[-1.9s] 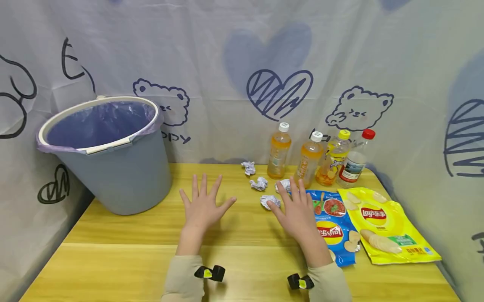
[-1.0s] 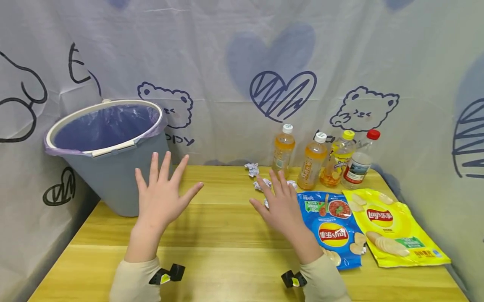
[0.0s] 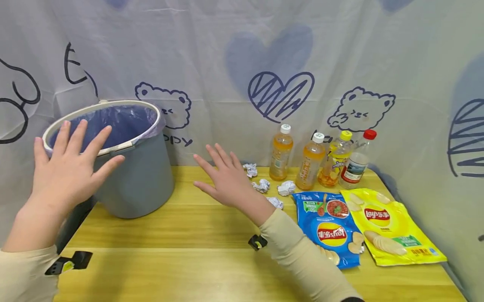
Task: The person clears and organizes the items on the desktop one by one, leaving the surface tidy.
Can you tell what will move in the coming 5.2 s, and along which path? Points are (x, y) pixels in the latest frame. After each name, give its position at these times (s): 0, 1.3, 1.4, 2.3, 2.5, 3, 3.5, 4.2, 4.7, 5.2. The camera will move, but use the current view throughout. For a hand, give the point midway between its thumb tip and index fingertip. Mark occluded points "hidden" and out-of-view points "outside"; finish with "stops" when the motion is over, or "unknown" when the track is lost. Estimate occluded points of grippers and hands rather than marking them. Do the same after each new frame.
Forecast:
gray trash can with purple liner: (121, 159) (121, 159) (121, 159) (117, 160) (118, 160) (125, 161) (134, 162) (137, 161) (150, 168) (166, 174)
left hand: (121, 142) (93, 126) unknown

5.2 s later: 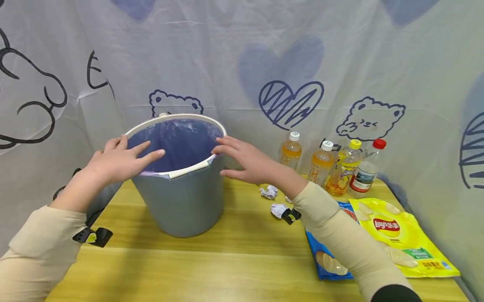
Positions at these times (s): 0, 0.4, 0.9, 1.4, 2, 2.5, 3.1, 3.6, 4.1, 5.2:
left hand: (159, 147) (167, 146) (165, 140) stops
right hand: (217, 163) (225, 165) (226, 165) (249, 161) (276, 176) (280, 187) (276, 198) (275, 204) (275, 210) (273, 201)

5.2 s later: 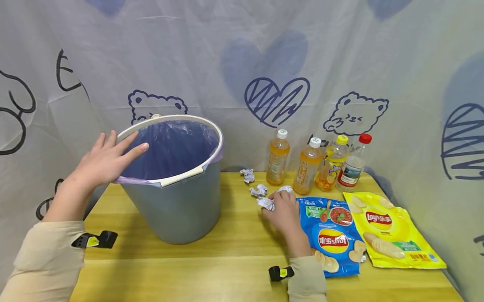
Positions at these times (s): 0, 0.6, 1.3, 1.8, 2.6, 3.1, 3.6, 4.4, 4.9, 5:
crumpled white paper ball: (266, 204) (257, 183) (249, 158) (245, 141) (218, 123) (205, 118) (191, 117) (184, 126) hidden hidden
right hand: (263, 201) (255, 182) (250, 158) (247, 142) (222, 124) (211, 120) (197, 121) (187, 125) stops

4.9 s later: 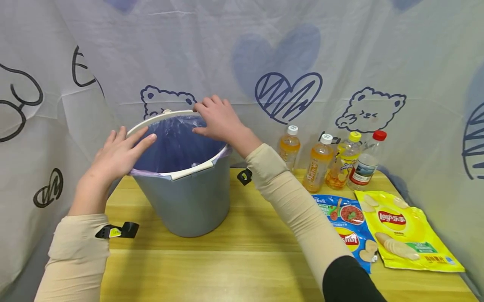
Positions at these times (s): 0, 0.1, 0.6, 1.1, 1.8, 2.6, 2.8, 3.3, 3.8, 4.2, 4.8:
crumpled white paper ball: (266, 187) (266, 187) (266, 187) (266, 187) (266, 187) (266, 187) (266, 187) (267, 186) (267, 186) (264, 186) (264, 177)
right hand: (195, 123) (195, 123) (206, 119) (232, 121) (250, 141) (260, 168) (262, 172) (264, 180) (263, 185) (262, 184) (261, 177)

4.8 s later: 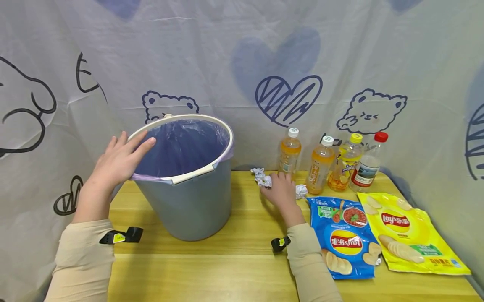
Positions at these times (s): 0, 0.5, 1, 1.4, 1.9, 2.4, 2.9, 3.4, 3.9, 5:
crumpled white paper ball: (265, 180) (265, 174) (262, 170) (262, 162) (262, 149) (260, 136) (254, 127) (241, 117) (224, 115) (207, 128)
right hand: (263, 179) (263, 173) (260, 168) (259, 161) (260, 149) (258, 137) (253, 127) (240, 119) (225, 118) (208, 128)

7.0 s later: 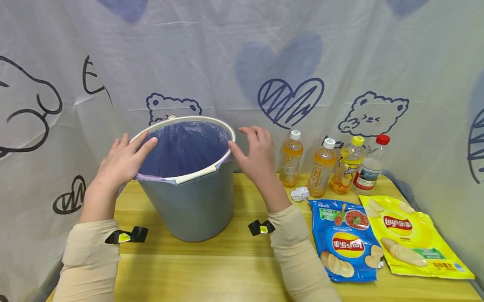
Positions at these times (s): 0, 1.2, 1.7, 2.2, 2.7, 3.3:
right hand: (234, 137) (263, 168) (279, 173) (292, 180) (295, 185) (291, 189)

